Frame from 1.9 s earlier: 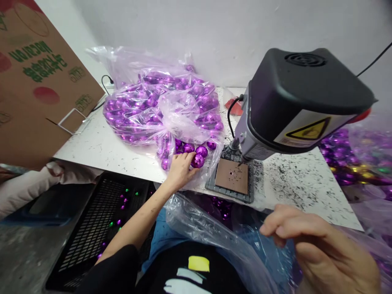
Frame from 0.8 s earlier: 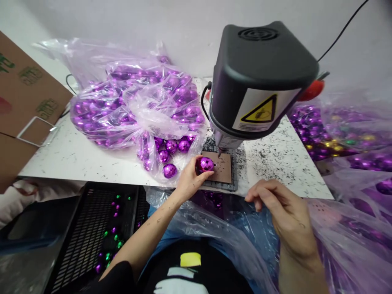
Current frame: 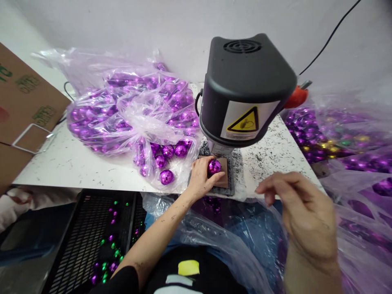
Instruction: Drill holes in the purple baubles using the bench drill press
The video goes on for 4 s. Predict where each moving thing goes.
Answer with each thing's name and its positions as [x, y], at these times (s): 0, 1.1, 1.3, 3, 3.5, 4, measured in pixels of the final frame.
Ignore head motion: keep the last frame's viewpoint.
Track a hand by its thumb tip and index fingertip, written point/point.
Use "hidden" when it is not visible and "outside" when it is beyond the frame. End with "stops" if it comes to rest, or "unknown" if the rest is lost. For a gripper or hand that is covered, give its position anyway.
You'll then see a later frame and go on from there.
purple bauble: [214, 167] [215, 166] [215, 166] [213, 195] hidden hidden
purple bauble: [166, 177] [166, 177] [166, 177] [166, 177] [169, 175] [199, 173]
drill press lever with red grip: [296, 97] [307, 131] [279, 164] hidden hidden [302, 96]
left hand: [221, 172]/[215, 159] [219, 171]/[215, 162] [219, 171]/[215, 162] [223, 202]/[217, 181] [169, 179]/[171, 167] [199, 169]/[201, 162]
right hand: [276, 183]/[271, 185] [291, 116]/[281, 120] [270, 161]/[261, 157] unknown

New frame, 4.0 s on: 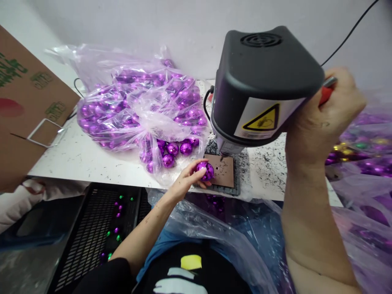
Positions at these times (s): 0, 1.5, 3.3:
purple bauble: [205, 171] [220, 166] [220, 167]
drill press lever with red grip: [324, 94] hidden [332, 125]
left hand: [206, 168]/[208, 161] [226, 171]/[220, 162] [226, 171]/[221, 160]

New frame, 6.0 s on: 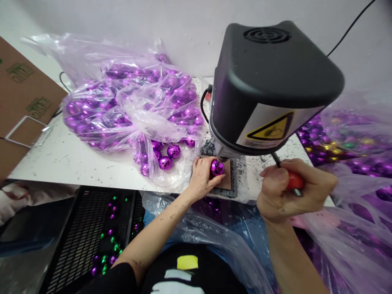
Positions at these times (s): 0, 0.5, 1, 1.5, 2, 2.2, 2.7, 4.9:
purple bauble: [217, 168] [217, 167] [218, 167] [215, 205] hidden hidden hidden hidden
purple bauble: [173, 151] [173, 151] [173, 151] [173, 151] [177, 150] [186, 166] [211, 171] [218, 166]
drill press lever with red grip: [293, 180] [284, 184] [280, 182] [342, 115] [339, 113] [340, 105] [335, 100] [280, 183]
left hand: [222, 174]/[217, 162] [222, 173]/[217, 161] [223, 173]/[217, 161] [224, 219]/[220, 191] [182, 156]/[178, 144] [192, 170]/[190, 153] [219, 175]/[212, 161] [223, 171]/[216, 163]
right hand: [269, 168]/[280, 165] [268, 171]/[263, 171] [268, 172]/[265, 165] [344, 97]/[303, 109] [342, 93]/[308, 110] [336, 86]/[303, 106] [341, 78]/[309, 106] [262, 177]/[268, 171]

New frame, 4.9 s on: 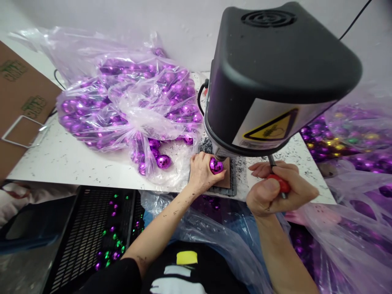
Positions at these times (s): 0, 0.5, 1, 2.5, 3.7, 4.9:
purple bauble: [216, 165] [216, 166] [203, 219] hidden hidden hidden
purple bauble: [164, 162] [164, 162] [164, 162] [211, 167] [216, 167] [216, 167]
drill press lever with red grip: [279, 184] [326, 138] hidden [344, 90] [291, 181] [328, 145]
left hand: [222, 170]/[215, 161] [222, 171]/[215, 161] [214, 207]/[206, 179] [218, 173]/[213, 157] [222, 171]/[216, 161] [221, 171]/[216, 160]
right hand: [261, 177]/[267, 171] [326, 143]/[299, 131] unknown

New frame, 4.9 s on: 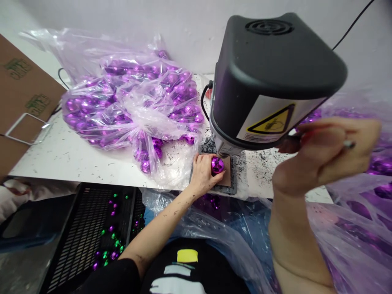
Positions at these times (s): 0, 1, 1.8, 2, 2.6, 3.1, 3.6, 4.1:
purple bauble: hidden hidden [168, 160] [178, 164] [208, 162] [216, 165] stops
drill press lever with red grip: [323, 140] hidden hidden hidden [338, 91] [336, 93] [313, 166] [292, 178]
left hand: [222, 169]/[217, 159] [160, 153]/[150, 147] [170, 159]/[171, 150] [173, 161]/[181, 153] [215, 165]/[210, 156] [222, 169]/[216, 158] stops

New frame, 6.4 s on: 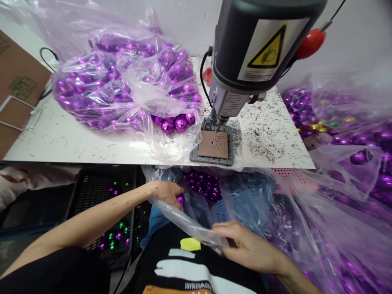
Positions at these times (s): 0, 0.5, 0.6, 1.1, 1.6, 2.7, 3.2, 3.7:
purple bauble: [181, 124] [181, 124] [181, 124] [180, 127] [202, 142] [215, 140] stops
drill press lever with red grip: [311, 43] [311, 43] [311, 43] [311, 43] [311, 43] [311, 43] [313, 44] [330, 50]
clear plastic collection bag: [217, 208] [220, 198] [220, 196] [216, 194] stops
left hand: [183, 211]/[180, 199] [189, 194]/[192, 186] [190, 181]/[193, 179] [188, 132]/[184, 121] [208, 141]/[203, 135] [221, 144]/[215, 133] stops
right hand: [220, 250]/[211, 253] [219, 232]/[212, 212] [223, 224]/[216, 206] [221, 206]/[214, 191] [231, 182]/[222, 171] [248, 161]/[239, 152] [324, 16]/[305, 37] [299, 21]/[290, 46]

